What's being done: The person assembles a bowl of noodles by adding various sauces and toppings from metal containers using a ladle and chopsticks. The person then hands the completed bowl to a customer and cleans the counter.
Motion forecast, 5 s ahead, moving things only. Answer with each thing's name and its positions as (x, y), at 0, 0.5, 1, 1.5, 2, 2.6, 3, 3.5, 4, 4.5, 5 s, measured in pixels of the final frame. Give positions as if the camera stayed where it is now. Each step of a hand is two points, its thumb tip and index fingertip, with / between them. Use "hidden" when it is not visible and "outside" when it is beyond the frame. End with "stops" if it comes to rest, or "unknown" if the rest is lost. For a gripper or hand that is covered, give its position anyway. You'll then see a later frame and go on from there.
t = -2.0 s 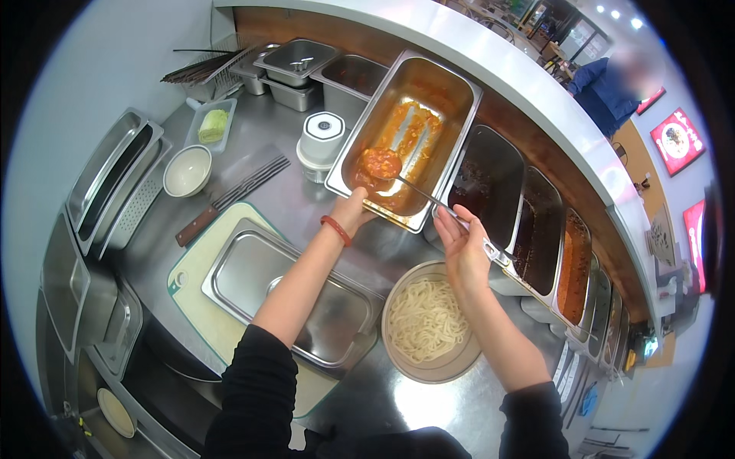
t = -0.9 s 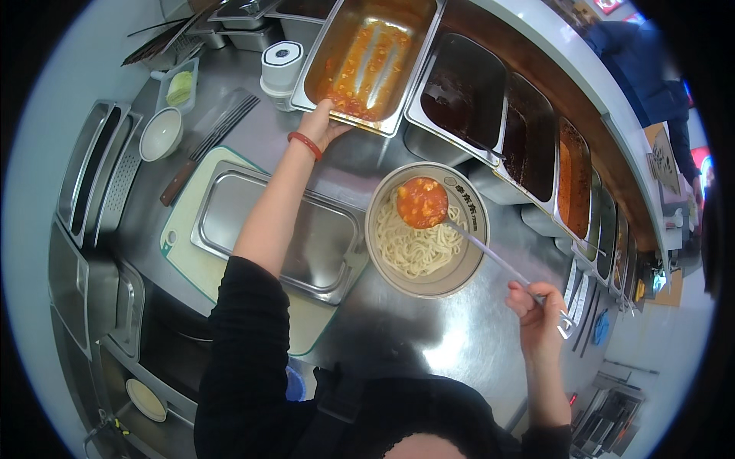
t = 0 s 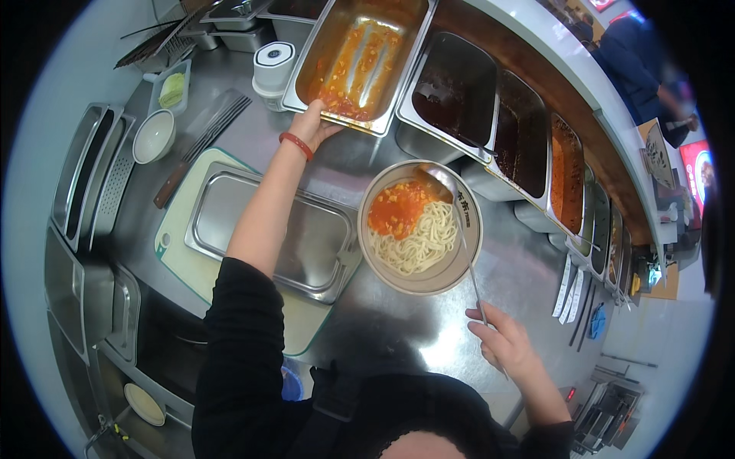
steel pan of tomato and egg sauce: (359, 62) (364, 52) (366, 53) (366, 53) (364, 52) (364, 59) (361, 60) (363, 59) (364, 63) (351, 84) (367, 64)
large steel ladle: (467, 255) (477, 235) (383, 97) (384, 103) (464, 141) (455, 253) (470, 248) (490, 176) (392, 113) (386, 127) (393, 114)
left hand: (326, 102)/(337, 100) (327, 108)/(338, 104) (328, 111)/(339, 106) (327, 111)/(337, 108) (328, 97)/(342, 97) (323, 92)/(333, 94) (321, 93)/(329, 95) (322, 96)/(332, 100) (335, 96)/(330, 102) (312, 121)/(320, 121) (342, 93)/(349, 95)
right hand: (482, 338)/(474, 325) (534, 311)/(515, 303) (402, 111)/(391, 114) (432, 105)/(414, 106) (563, 196)/(540, 187) (477, 332)/(468, 316) (483, 330)/(478, 319) (562, 250)/(538, 241) (419, 110)/(403, 109) (404, 139)/(395, 133) (411, 126)/(405, 115)

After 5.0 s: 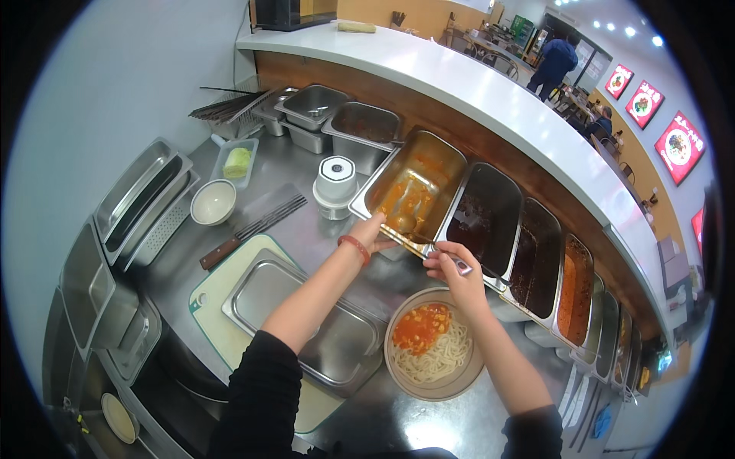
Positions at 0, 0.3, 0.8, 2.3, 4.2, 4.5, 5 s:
large steel ladle: (427, 243) (416, 223) stops
beige bowl of noodles: (435, 343) (435, 343) (438, 342) (440, 321) stops
small long-handled sauce ladle: (494, 275) (492, 273) (489, 270) (494, 264) (501, 272) (488, 330) (490, 344)
left hand: (386, 215)/(391, 216) (371, 204)/(360, 208) (395, 343)/(394, 322) (397, 335)/(398, 321) (399, 337)/(401, 323) (410, 353)/(408, 335) (410, 353)/(407, 338)
right hand: (441, 255)/(438, 244) (460, 283)/(465, 257) (501, 286)/(508, 273) (521, 269)/(509, 266) (544, 318)/(534, 307) (536, 367)/(526, 357) (502, 391)/(498, 381)

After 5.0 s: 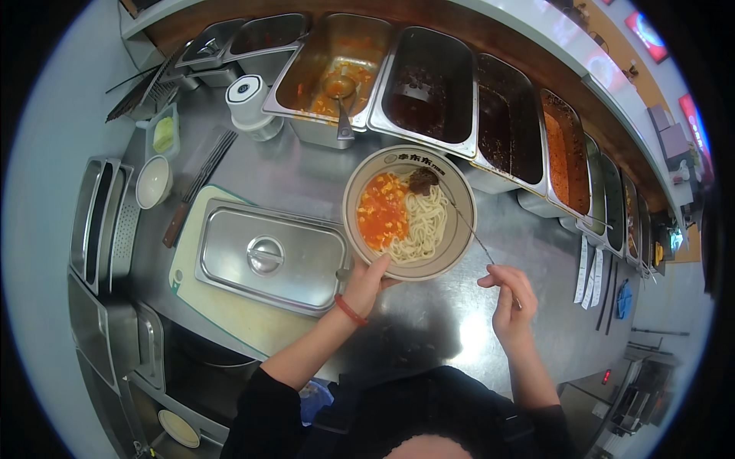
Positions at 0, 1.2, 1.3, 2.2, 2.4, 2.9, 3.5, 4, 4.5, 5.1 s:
beige bowl of noodles: (410, 212) (410, 212) (409, 212) (410, 213) (410, 212) (411, 212) (475, 234) (473, 234) (466, 234) (464, 236)
small long-handled sauce ladle: (469, 227) (462, 241) (452, 239) (465, 233) (445, 243) (484, 235) (527, 138) (520, 163) (515, 177) (517, 128)
left hand: (386, 255)/(382, 237) (386, 254)/(383, 237) (385, 254)/(383, 237) (387, 253)/(381, 234) (385, 252)/(380, 235) (376, 248)/(367, 219) (451, 266)/(459, 257) (450, 266)/(455, 255) (443, 267)/(446, 258) (441, 268)/(444, 260)
right hand: (501, 280)/(493, 269) (491, 289)/(483, 279) (484, 287)/(475, 276) (485, 285)/(480, 274) (474, 295)/(467, 284) (536, 294)/(523, 280) (544, 151)/(538, 146) (538, 162)/(527, 167) (559, 192)/(541, 186) (537, 141)/(528, 136)

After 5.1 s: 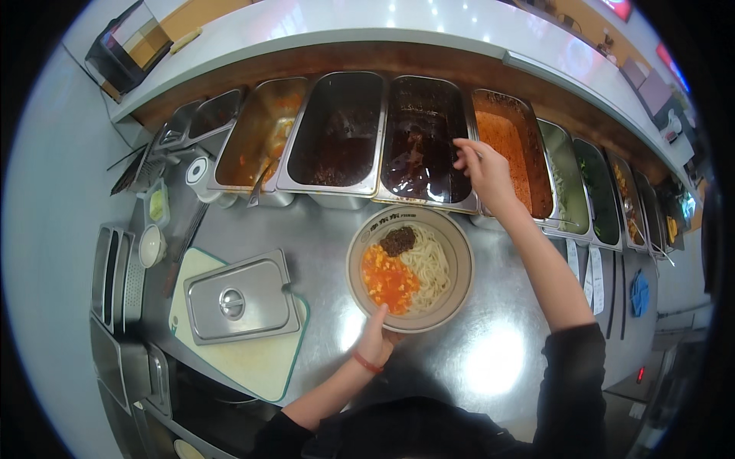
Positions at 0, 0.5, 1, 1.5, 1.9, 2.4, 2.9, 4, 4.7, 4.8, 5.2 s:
small long-handled sauce ladle: (442, 143) (429, 158) (447, 194) (446, 189) (450, 178) (434, 128) (444, 167) (441, 194) (478, 216) (475, 245) (459, 284)
right hand: (467, 151)/(459, 147) (435, 161)/(430, 159) (482, 181)/(464, 187) (507, 201)/(487, 197) (485, 187)/(476, 181) (440, 132)/(441, 128) (456, 172)/(458, 170) (495, 202)/(475, 201) (555, 242)/(533, 234) (553, 262)/(530, 258) (517, 310)/(501, 304)

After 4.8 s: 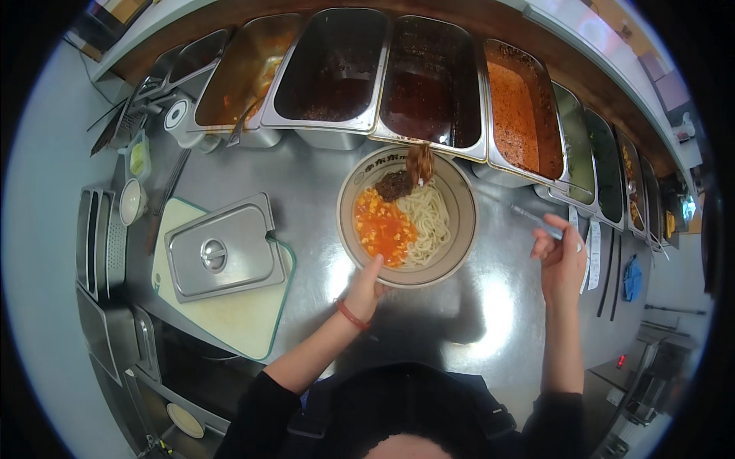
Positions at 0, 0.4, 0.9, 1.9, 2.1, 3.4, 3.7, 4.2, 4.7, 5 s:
beige bowl of noodles: (407, 216) (407, 216) (407, 215) (406, 215) (406, 215) (406, 216) (405, 217) (406, 217) (458, 240) (491, 230)
small long-handled sauce ladle: (488, 195) (470, 237) (480, 237) (483, 231) (486, 226) (465, 144) (450, 150) (458, 151) (465, 152) (465, 152)
small steel chili oil ladle: (572, 185) (572, 185) (572, 185) (572, 185) (572, 185) (572, 185) (572, 185) (572, 185) (554, 167) (572, 128)
left hand: (378, 255)/(390, 247) (378, 254)/(391, 246) (378, 254)/(391, 246) (378, 254)/(389, 245) (378, 253)/(390, 245) (378, 257)/(387, 247) (379, 261)/(388, 247) (380, 267)/(387, 248) (433, 287)/(438, 265) (475, 273)/(474, 254)
right hand: (571, 225)/(546, 217) (531, 272)/(514, 263) (551, 270)/(529, 260) (552, 251)/(530, 247) (559, 250)/(538, 245) (475, 162)/(474, 152) (460, 171)/(454, 153) (557, 193)/(561, 184) (561, 156)/(554, 157) (564, 126)/(558, 123)

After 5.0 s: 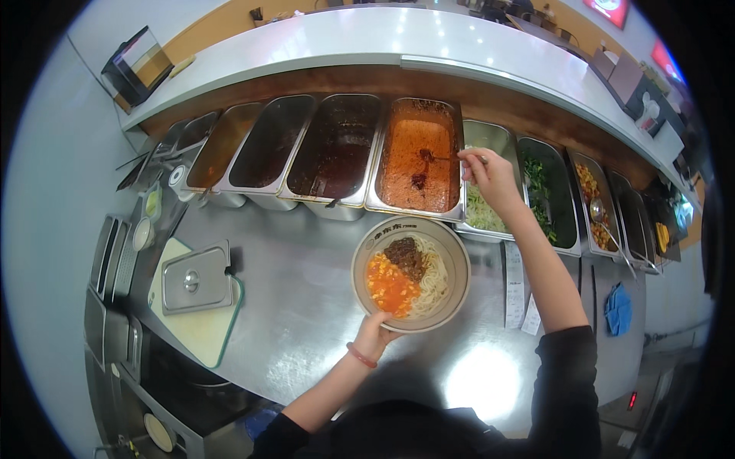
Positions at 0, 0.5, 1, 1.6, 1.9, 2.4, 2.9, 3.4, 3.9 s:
small steel chili oil ladle: (452, 158) (443, 184) (456, 189) (443, 187) (441, 186) (417, 134) (419, 154) (434, 160) (435, 159)
right hand: (469, 160)/(464, 158) (452, 183)/(452, 182) (484, 179)/(474, 185) (494, 179)/(478, 182) (492, 177)/(478, 181) (425, 141)/(421, 134) (430, 155)/(425, 154) (477, 156)/(462, 156) (474, 157)/(461, 156)

